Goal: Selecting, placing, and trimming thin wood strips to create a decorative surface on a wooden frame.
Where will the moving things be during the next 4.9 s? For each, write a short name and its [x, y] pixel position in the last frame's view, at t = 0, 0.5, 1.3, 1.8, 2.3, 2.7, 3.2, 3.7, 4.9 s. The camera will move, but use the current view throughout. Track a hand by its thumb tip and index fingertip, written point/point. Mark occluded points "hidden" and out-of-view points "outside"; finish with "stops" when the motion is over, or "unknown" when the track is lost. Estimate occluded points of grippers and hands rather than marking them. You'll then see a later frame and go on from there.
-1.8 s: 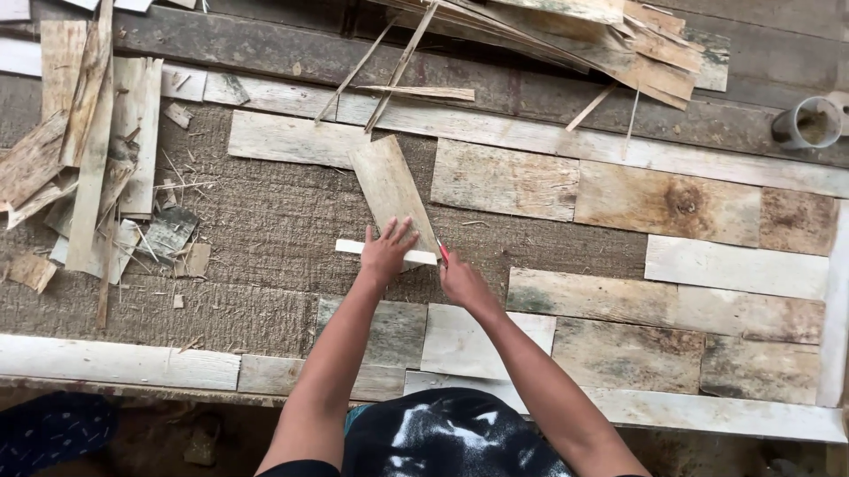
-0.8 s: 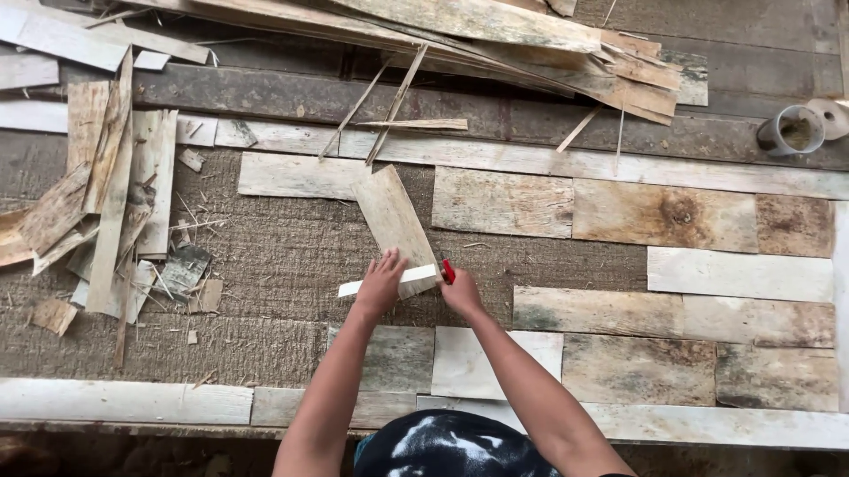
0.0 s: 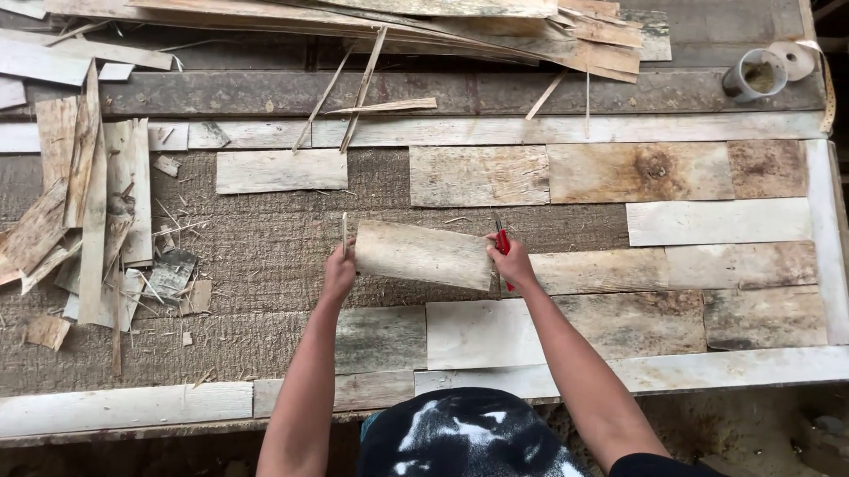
red utility knife: [503, 244] [507, 251] [497, 261] [489, 270] [468, 277] [512, 233] [485, 247] [494, 257] [487, 258]
narrow white straightedge strip: [345, 252] [359, 259] [355, 271] [340, 258] [369, 240] [390, 246] [383, 255] [344, 274] [385, 253]
beige rectangular veneer piece: [423, 254] [430, 245] [427, 257] [417, 230] [395, 212] [420, 263] [418, 269] [423, 269] [425, 200]
left hand: [352, 253]/[360, 244] [383, 257]/[369, 252] [368, 259]/[368, 258] [338, 233]/[333, 245] [392, 232]/[374, 223] [399, 260]/[407, 241] [397, 264]/[403, 254] [349, 274]/[354, 261] [393, 242]/[393, 229]
right hand: [487, 249]/[484, 239] [474, 262]/[494, 255] [479, 271]/[490, 263] [470, 263]/[480, 266] [440, 272]/[448, 270] [483, 224]/[486, 220] [459, 257]/[469, 249] [484, 263]/[487, 268] [460, 255]/[471, 255]

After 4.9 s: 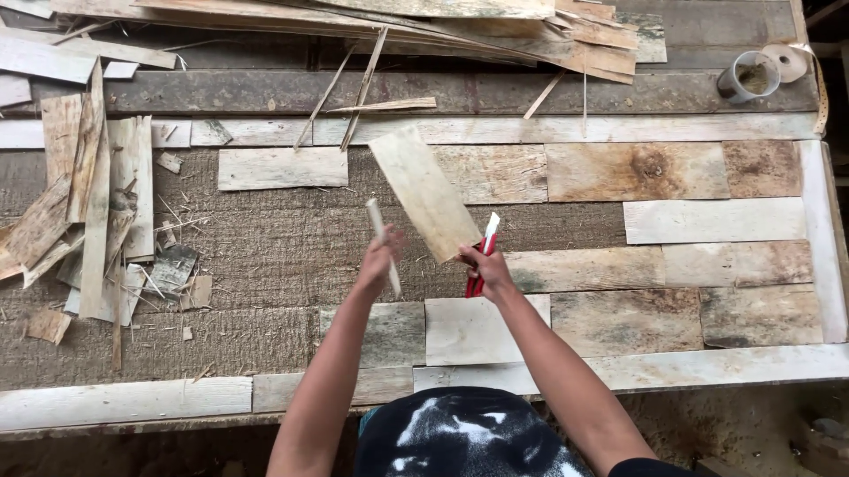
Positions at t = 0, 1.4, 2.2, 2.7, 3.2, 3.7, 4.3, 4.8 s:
red utility knife: [486, 252] [503, 248] [494, 263] [502, 236] [490, 260] [507, 263] [512, 267] [513, 270]
narrow white straightedge strip: [385, 246] [350, 266] [350, 275] [352, 275] [351, 278] [363, 276] [368, 278] [370, 278]
beige rectangular veneer piece: [424, 195] [425, 263] [416, 266] [417, 266] [419, 267] [429, 272] [435, 273] [436, 273]
left hand: [393, 236]/[393, 224] [355, 268]/[358, 250] [354, 275]/[356, 255] [356, 275]/[356, 257] [357, 279]/[356, 261] [364, 284]/[365, 266] [369, 283]/[374, 268] [372, 283]/[377, 270]
right hand: [459, 249]/[470, 249] [487, 258]/[487, 253] [496, 272]/[495, 268] [485, 235]/[487, 243] [481, 273]/[479, 271] [495, 276]/[492, 270] [500, 280]/[498, 276] [501, 280]/[498, 278]

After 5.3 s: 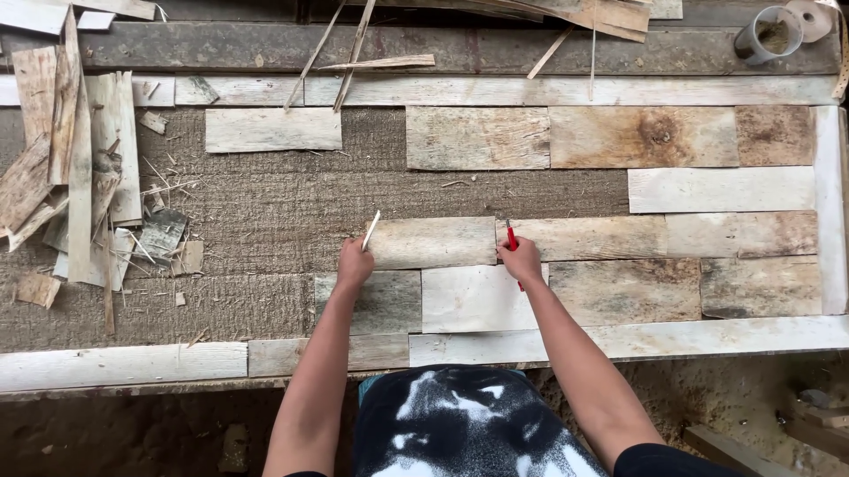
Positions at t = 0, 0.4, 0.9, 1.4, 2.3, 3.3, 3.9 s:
red utility knife: [512, 240] [512, 240] [500, 264] [490, 280] [487, 334] [364, 307] [366, 300]
narrow white straightedge strip: [363, 246] [365, 247] [371, 264] [380, 301] [354, 365] [261, 218] [215, 150]
left hand: [366, 256]/[372, 241] [367, 256]/[373, 242] [373, 271]/[381, 262] [386, 304]/[388, 293] [361, 364]/[373, 365] [262, 230]/[275, 226] [248, 134]/[202, 121]
right hand: [499, 250]/[497, 248] [500, 251]/[499, 248] [492, 276]/[493, 268] [480, 305]/[490, 271] [474, 343]/[475, 349] [349, 319]/[351, 323] [349, 301]/[349, 309]

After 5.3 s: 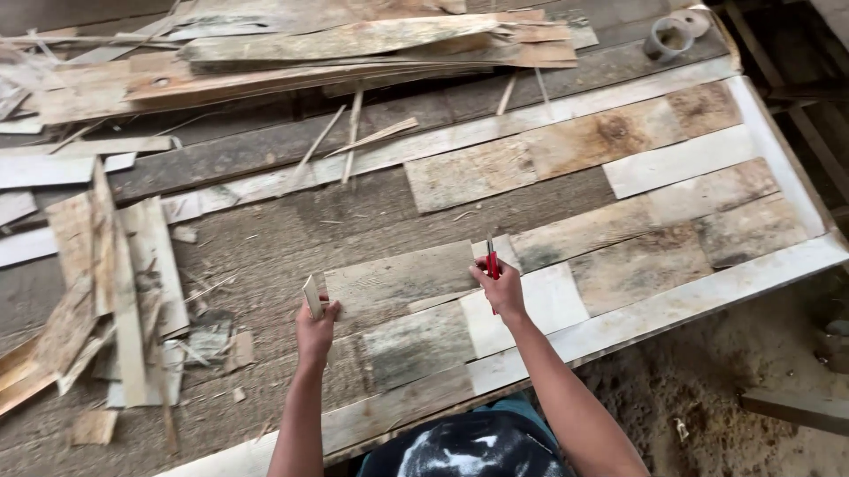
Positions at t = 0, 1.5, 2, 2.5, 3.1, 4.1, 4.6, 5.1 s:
red utility knife: [494, 266] [463, 218] [434, 338] [410, 362] [377, 325] [320, 289] stops
narrow white straightedge strip: [313, 297] [421, 353] [363, 372] [344, 474] [278, 419] [148, 346] [107, 357] [110, 380]
whitish rectangular veneer piece: [401, 281] [322, 107] stops
long tapered veneer strip: [125, 298] [125, 298] [125, 298] [125, 298] [125, 298] [116, 273] [91, 270] [86, 280]
left hand: [337, 303]/[330, 299] [407, 338]/[418, 335] [366, 384]/[372, 373] [336, 441]/[336, 433] [280, 408]/[287, 402] [166, 351]/[133, 342] [131, 357]/[133, 348] [127, 379]/[135, 384]
right hand: [472, 267]/[477, 263] [444, 229]/[442, 227] [417, 345]/[420, 344] [405, 373]/[402, 377] [367, 332]/[382, 339] [303, 318]/[322, 282] [309, 310]/[322, 277] [317, 312]/[323, 277]

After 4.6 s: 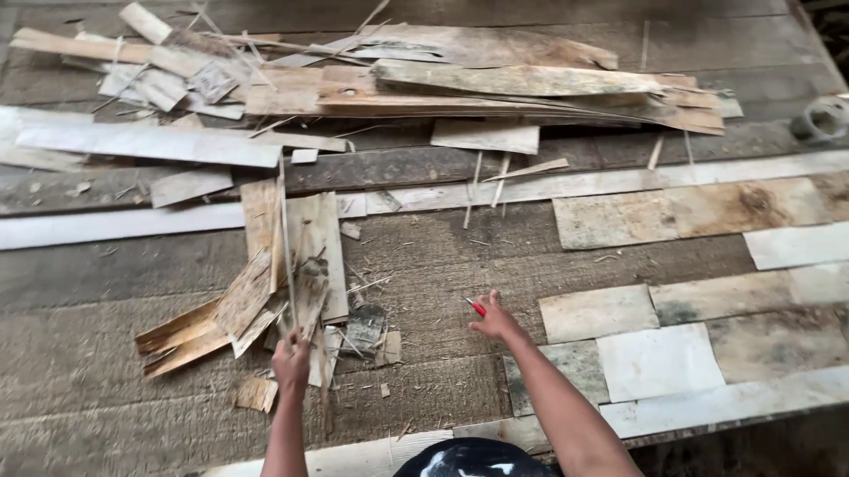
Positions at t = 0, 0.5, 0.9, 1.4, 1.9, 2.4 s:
red utility knife: [479, 309] [479, 310] [480, 310] [477, 308] [482, 307] [445, 307]
narrow white straightedge strip: [285, 334] [284, 356] [246, 351] [332, 344] [353, 347] [383, 327]
long tapered veneer strip: [287, 252] [282, 260] [224, 279] [212, 302] stops
left hand: [306, 338]/[303, 330] [300, 358]/[300, 364] [277, 342]/[246, 344] [353, 332]/[344, 311] [374, 346]/[369, 317] [388, 303]/[402, 314]
right hand: [467, 325]/[476, 294] [472, 328]/[477, 295] [470, 332]/[479, 301] [470, 330]/[478, 300] [472, 325]/[477, 301] [426, 319]/[436, 330]

